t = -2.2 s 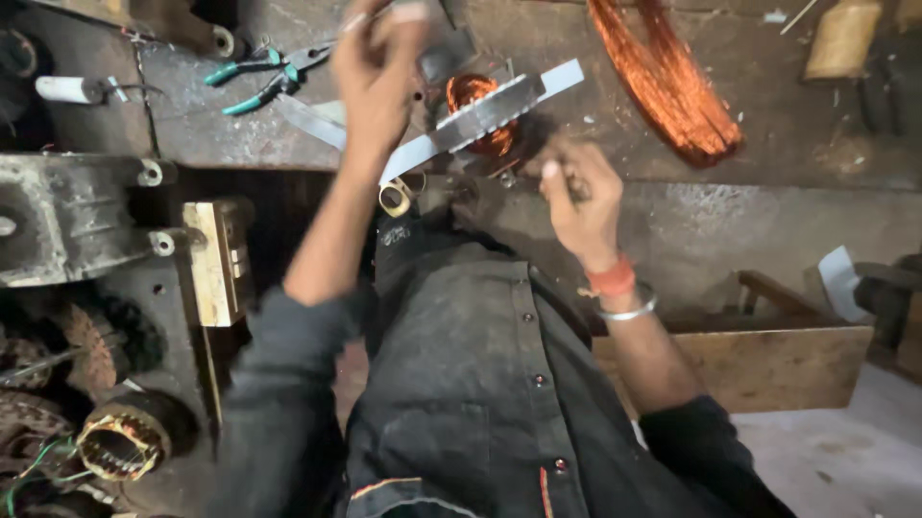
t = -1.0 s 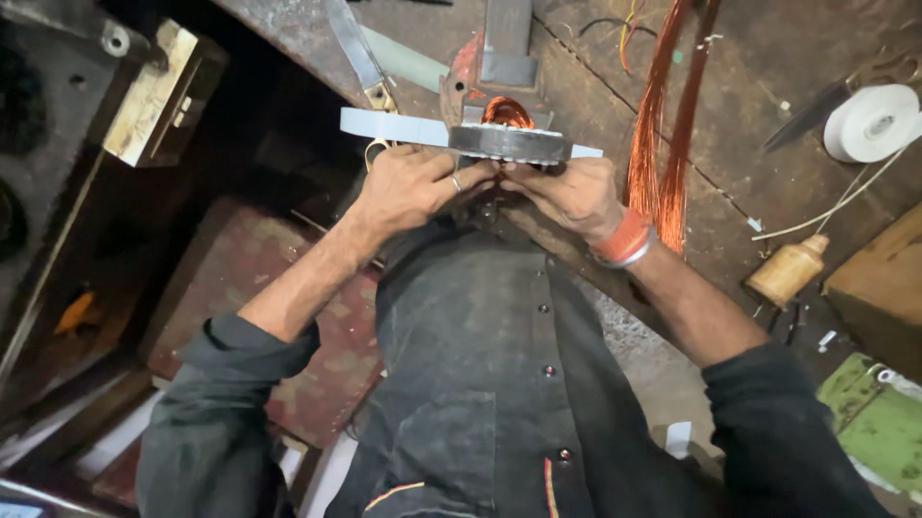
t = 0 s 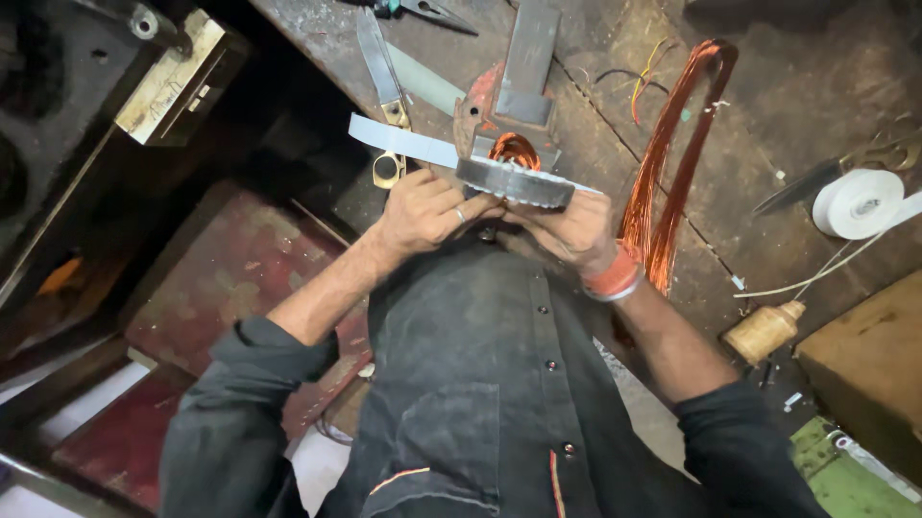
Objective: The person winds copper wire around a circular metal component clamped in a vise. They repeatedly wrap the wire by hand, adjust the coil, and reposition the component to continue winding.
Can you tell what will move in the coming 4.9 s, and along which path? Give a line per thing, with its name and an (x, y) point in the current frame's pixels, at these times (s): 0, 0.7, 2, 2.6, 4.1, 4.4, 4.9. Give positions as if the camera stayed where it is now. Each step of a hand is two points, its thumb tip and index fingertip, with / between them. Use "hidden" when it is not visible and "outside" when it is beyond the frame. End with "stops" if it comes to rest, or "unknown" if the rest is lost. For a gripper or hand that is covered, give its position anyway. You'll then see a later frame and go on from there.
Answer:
left hand: (494, 214)/(494, 196) (505, 137)/(516, 113) (518, 133)/(513, 117) (500, 136)/(524, 131) unknown
right hand: (510, 218)/(506, 200) (534, 136)/(527, 102) (623, 169)/(629, 166) (511, 192)/(527, 228) outside outside (532, 79)/(520, 60)

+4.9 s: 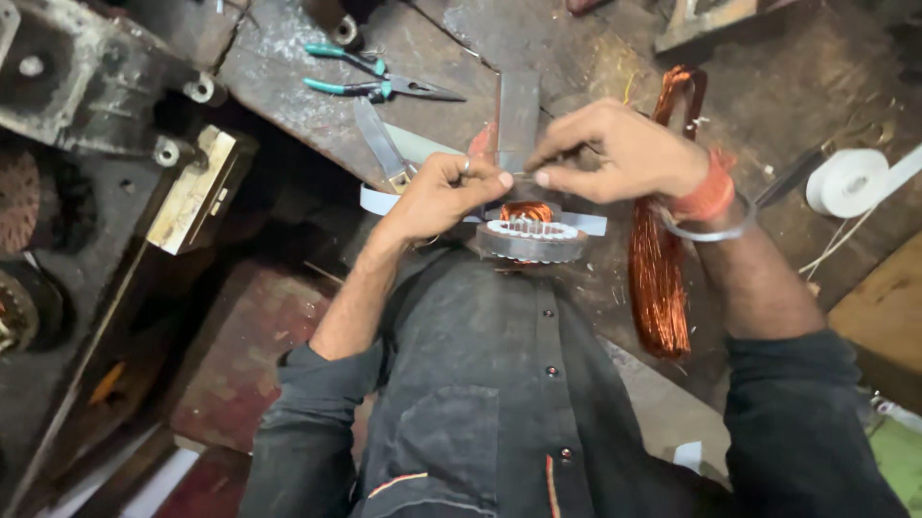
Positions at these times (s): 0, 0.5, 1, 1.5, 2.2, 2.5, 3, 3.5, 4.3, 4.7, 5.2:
ring-shaped metal stator with copper winding: (532, 239) (532, 239) (532, 239) (532, 239) (532, 239) (532, 239) (532, 239) (574, 180) (571, 179) (566, 207) (594, 338)
metal vise screw handle: (529, 265) (529, 265) (529, 265) (529, 265) (529, 265) (529, 265) (529, 265) (552, 235) (553, 241) (572, 263) (572, 263)
left hand: (513, 187)/(518, 192) (473, 151)/(523, 179) (461, 154)/(491, 124) (460, 162)/(493, 138) (466, 162)/(522, 191) (498, 170)/(500, 204) (549, 146)/(542, 150) (581, 165)/(592, 139) (546, 139)/(556, 142) (532, 192)/(553, 163) (542, 177)/(571, 185)
right hand: (547, 179)/(534, 163) (530, 165)/(542, 157) (529, 194)/(545, 188) (532, 175)/(541, 172) (533, 181)/(530, 163) (534, 182)/(533, 167) (598, 142)/(598, 113) (555, 233)/(559, 231) (543, 245)/(523, 241) (561, 268)/(594, 261) (644, 327)/(676, 328)

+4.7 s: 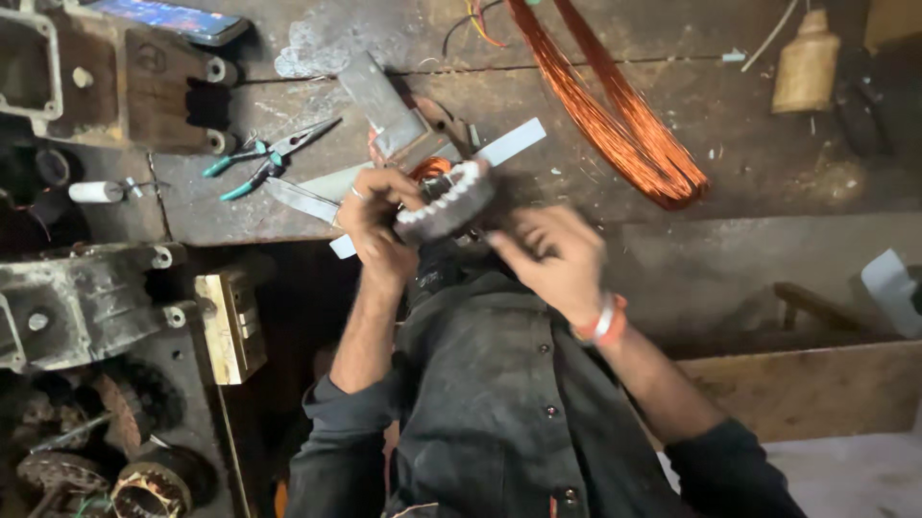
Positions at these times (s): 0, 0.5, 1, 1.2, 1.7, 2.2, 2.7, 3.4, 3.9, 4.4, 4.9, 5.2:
ring-shaped metal stator with copper winding: (445, 204) (564, 277) (520, 259) (532, 294) (485, 222) (478, 203) (476, 206) (471, 206) (448, 187) stops
left hand: (375, 236)/(407, 184) (379, 217)/(435, 186) (411, 159)/(461, 153) (428, 168)/(494, 172) (353, 195)/(390, 138) (345, 176)/(384, 136) (341, 171)/(387, 133) (331, 165)/(392, 138) (307, 161)/(374, 139) (297, 177)/(366, 153) (307, 178)/(373, 160) (307, 172)/(372, 159)
right hand: (495, 242)/(517, 216) (571, 248)/(597, 228) (516, 237)/(553, 211) (538, 236)/(560, 221) (483, 199)/(491, 183) (458, 146)/(469, 148) (455, 156)/(470, 147) (453, 162)/(469, 152) (471, 191)/(478, 155) (450, 203)/(470, 156) (443, 190)/(462, 170) (443, 189)/(458, 173)

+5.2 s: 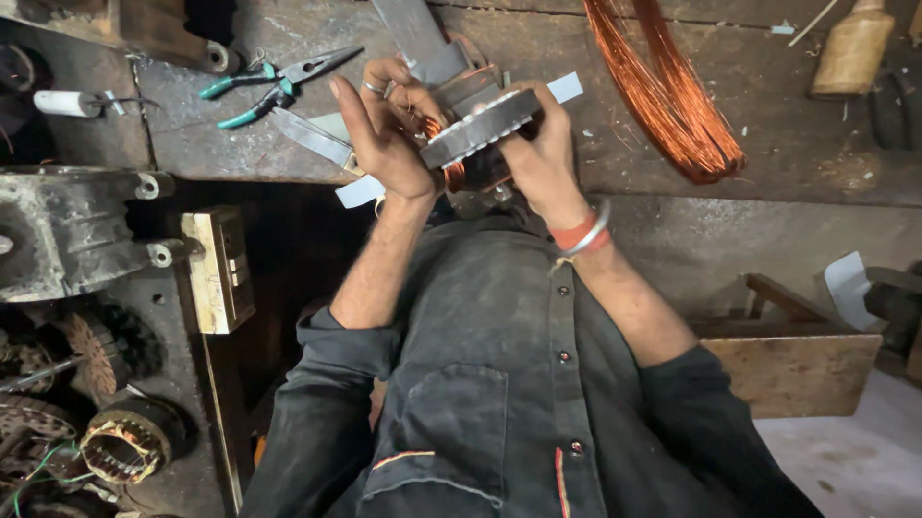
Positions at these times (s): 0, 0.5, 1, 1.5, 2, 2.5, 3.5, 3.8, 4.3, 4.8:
ring-shaped metal stator with copper winding: (480, 128) (481, 119) (491, 95) (504, 56) (510, 31) (514, 53) (516, 150) (531, 145) (489, 136) outside
metal vise screw handle: (500, 193) (500, 193) (507, 186) (503, 182) (507, 171) (511, 172) (518, 199) (508, 206) (503, 197) (510, 175)
left hand: (335, 85)/(406, 78) (335, 81)/(406, 78) (345, 62)/(410, 72) (345, 53)/(411, 65) (350, 50)/(416, 62) (356, 54)/(417, 62) (525, 148)/(423, 92) (517, 149)/(437, 77) (506, 145)/(416, 79) (446, 186)/(356, 50)
right hand: (479, 121)/(497, 106) (500, 135)/(509, 94) (510, 192)/(511, 184) (515, 177)/(498, 201) (511, 169)/(503, 185) (508, 175)/(508, 178) (522, 196)/(514, 215) (510, 196)/(507, 222) (500, 201)/(495, 198) (532, 242)/(527, 230)

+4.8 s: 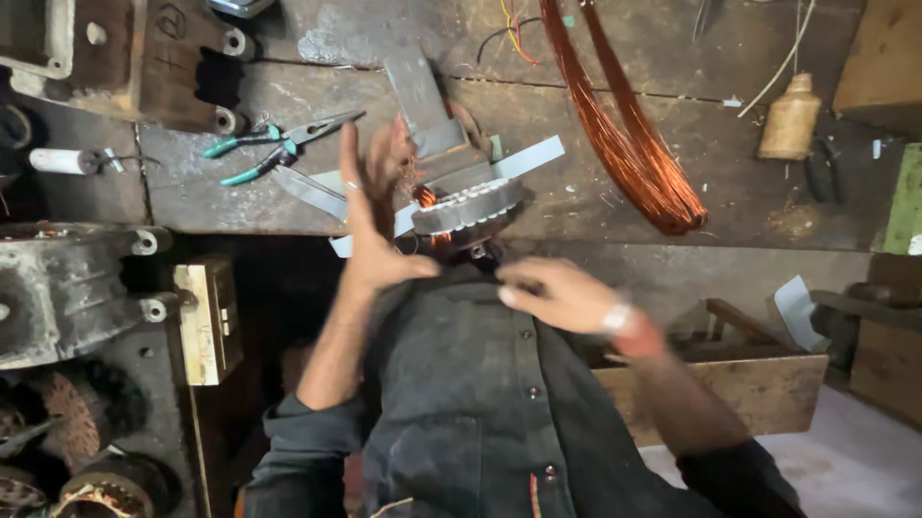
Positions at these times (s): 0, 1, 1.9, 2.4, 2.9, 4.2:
long looped copper wire coil: (619, 112) (626, 56) (729, 33) outside outside (639, 32)
left hand: (440, 249)/(356, 129) (250, 266)/(291, 236) unknown
right hand: (515, 291)/(509, 279) outside outside (911, 9)/(852, 2) (780, 112)/(748, 110) outside

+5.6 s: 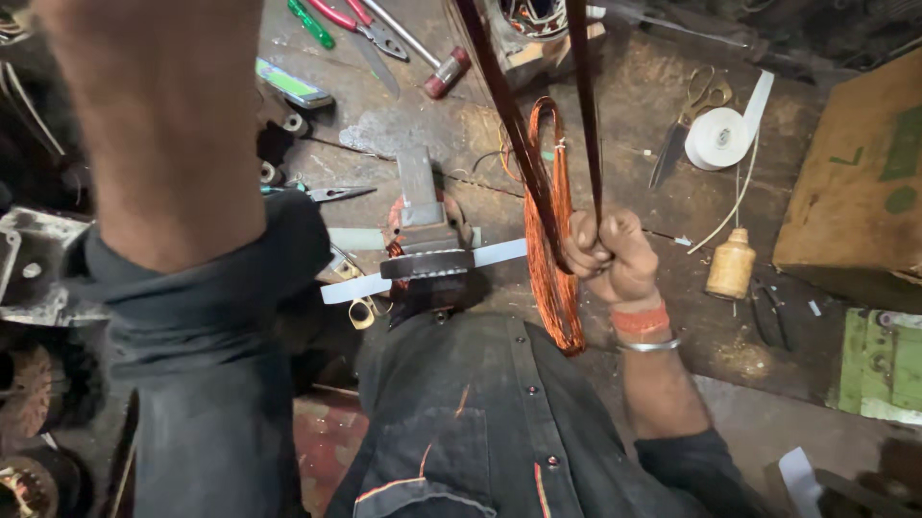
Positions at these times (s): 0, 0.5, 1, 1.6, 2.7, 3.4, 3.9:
long looped copper wire coil: (545, 86) (472, 140) (535, 125) (479, 108) outside (435, 44) (546, 245)
left hand: (375, 14)/(401, 1) (381, 8)/(404, 3) outside outside unknown
right hand: (622, 217)/(597, 242) (601, 275)/(569, 222) outside (570, 186)/(520, 86) outside outside (469, 302)/(416, 254)

